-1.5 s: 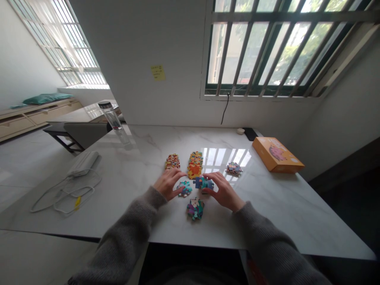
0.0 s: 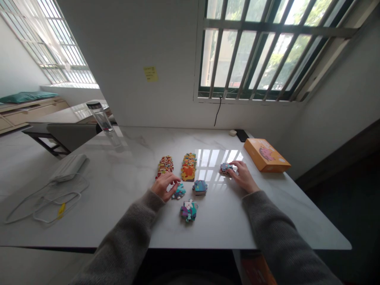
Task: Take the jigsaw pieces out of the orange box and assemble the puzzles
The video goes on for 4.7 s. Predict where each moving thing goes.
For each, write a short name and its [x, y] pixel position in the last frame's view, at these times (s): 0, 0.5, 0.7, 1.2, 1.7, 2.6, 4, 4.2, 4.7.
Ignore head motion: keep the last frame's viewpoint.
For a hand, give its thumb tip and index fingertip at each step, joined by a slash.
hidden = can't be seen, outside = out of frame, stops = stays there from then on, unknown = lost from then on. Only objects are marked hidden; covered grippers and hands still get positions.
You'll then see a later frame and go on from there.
turquoise jigsaw piece with white marks: [179, 190] [179, 189] [178, 189] [179, 186] [193, 182] [225, 166] stops
left hand: [176, 183]/[179, 183] [176, 195]/[178, 188] [172, 192]/[177, 187] [173, 191]/[178, 188] [182, 187]/[189, 182] [184, 186]/[190, 177] [183, 185]/[188, 178] [181, 182]/[185, 175] [173, 192]/[180, 187]
right hand: [229, 169]/[228, 165] [220, 172]/[216, 166] [219, 173]/[215, 167] [215, 176]/[211, 170] [200, 190]/[195, 180] [229, 170]/[227, 167] [223, 173]/[220, 168] [223, 173]/[219, 168] [211, 183]/[205, 164]

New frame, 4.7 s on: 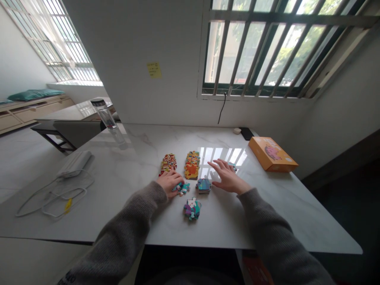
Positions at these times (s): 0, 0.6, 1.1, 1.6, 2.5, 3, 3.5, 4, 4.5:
teal and white jigsaw piece: [183, 186] [188, 181] [197, 180] [229, 164] [229, 165] [229, 165] [230, 166] hidden hidden
light teal jigsaw piece: hidden hidden hidden hidden [179, 188] [183, 183] [193, 182] [229, 163] [229, 165]
left hand: [176, 189]/[183, 185] [181, 187]/[187, 181] [189, 186]/[194, 179] [182, 182]/[188, 176] [177, 193]/[178, 186] [179, 188]/[181, 183] [188, 188]/[188, 186] [180, 183]/[183, 179] [180, 184]/[184, 181]
right hand: [214, 182]/[208, 162] [212, 175]/[204, 165] [199, 186]/[196, 178] [232, 167]/[230, 163] [227, 166]/[224, 160] [215, 174]/[209, 168] [198, 189]/[193, 183] [233, 166]/[231, 162] [233, 168]/[231, 166]

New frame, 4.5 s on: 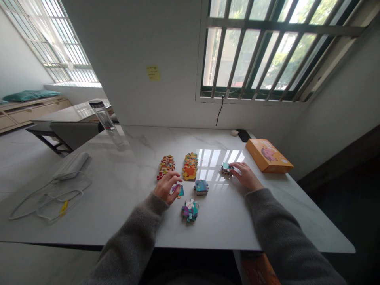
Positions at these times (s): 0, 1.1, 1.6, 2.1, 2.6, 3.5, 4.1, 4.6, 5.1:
teal, pink and purple jigsaw piece: [179, 190] [180, 188] [201, 179] [200, 177] [202, 184] stops
left hand: [178, 186]/[182, 183] [175, 194]/[175, 187] [193, 181]/[196, 180] [200, 184]/[200, 176] [199, 190]/[199, 185] [187, 208]/[189, 198] [187, 215]/[188, 208] [188, 216]/[186, 210] [185, 213]/[186, 210]
right hand: [231, 170]/[228, 167] [208, 178]/[203, 176] [203, 175]/[201, 166] [205, 175]/[205, 172] [205, 189]/[201, 181] [206, 192]/[202, 180] [210, 185]/[207, 171] stops

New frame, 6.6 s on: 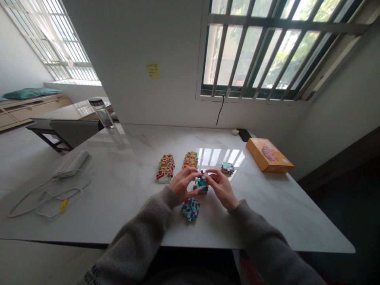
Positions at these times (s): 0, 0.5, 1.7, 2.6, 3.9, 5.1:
teal jigsaw piece with dark purple pattern: [190, 208] [190, 208] [191, 207] [203, 181] stops
left hand: [200, 187]/[203, 176] [200, 187]/[198, 183] [186, 208]/[189, 202] [195, 181]/[200, 180] [197, 190]/[198, 186] [186, 217]/[190, 207]
right hand: [206, 177]/[205, 172] [207, 187]/[203, 179] [205, 192]/[201, 183] [208, 178]/[204, 169] [206, 190]/[201, 182] [206, 189]/[201, 177]

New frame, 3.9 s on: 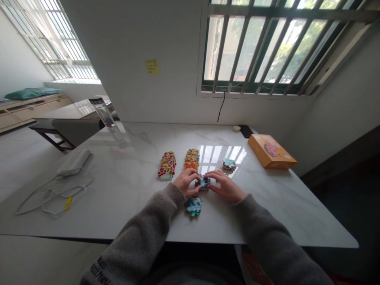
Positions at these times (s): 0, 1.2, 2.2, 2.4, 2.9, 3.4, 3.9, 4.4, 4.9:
light blue patterned jigsaw piece: [194, 205] [193, 205] [204, 178] stops
pink and teal jigsaw piece: hidden hidden [193, 205] [193, 205] [193, 205] [193, 205] [193, 205] [195, 202] [206, 184]
left hand: [199, 187]/[200, 183] [188, 213]/[192, 203] [202, 182]/[202, 177] [201, 184]/[201, 179] [200, 187]/[201, 182] [200, 187]/[201, 182] [192, 190]/[194, 186] [188, 207]/[189, 204] [199, 188]/[203, 185]
right hand: [208, 186]/[203, 178] [208, 186]/[203, 173] [209, 182]/[205, 172] [208, 183]/[204, 175] [208, 185]/[204, 181] [207, 186]/[203, 181] [207, 186]/[204, 182] [207, 188]/[203, 182] [211, 177]/[207, 166]

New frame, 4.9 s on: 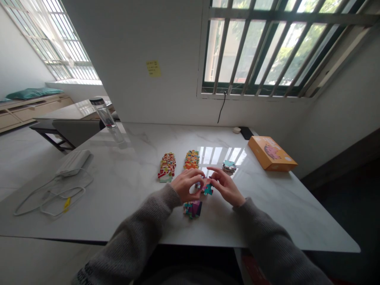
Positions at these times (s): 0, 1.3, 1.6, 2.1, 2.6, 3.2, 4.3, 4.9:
pink and teal jigsaw piece: [205, 186] [229, 163] stops
magenta purple jigsaw piece: [193, 208] [193, 208] [193, 208] [193, 208] [195, 207] [205, 185] [203, 181] [203, 182]
left hand: [199, 190]/[202, 187] [197, 181]/[200, 176] [196, 181]/[200, 178] [190, 199]/[195, 197] [189, 212]/[193, 207] [198, 189]/[205, 183] [201, 186]/[200, 182] [200, 187]/[200, 183]
right hand: [211, 179]/[207, 168] [232, 166]/[229, 162] [234, 167]/[230, 164] [236, 166]/[233, 164] [216, 178]/[210, 178] [210, 179]/[205, 170] [208, 186]/[204, 179] [208, 187]/[203, 182]

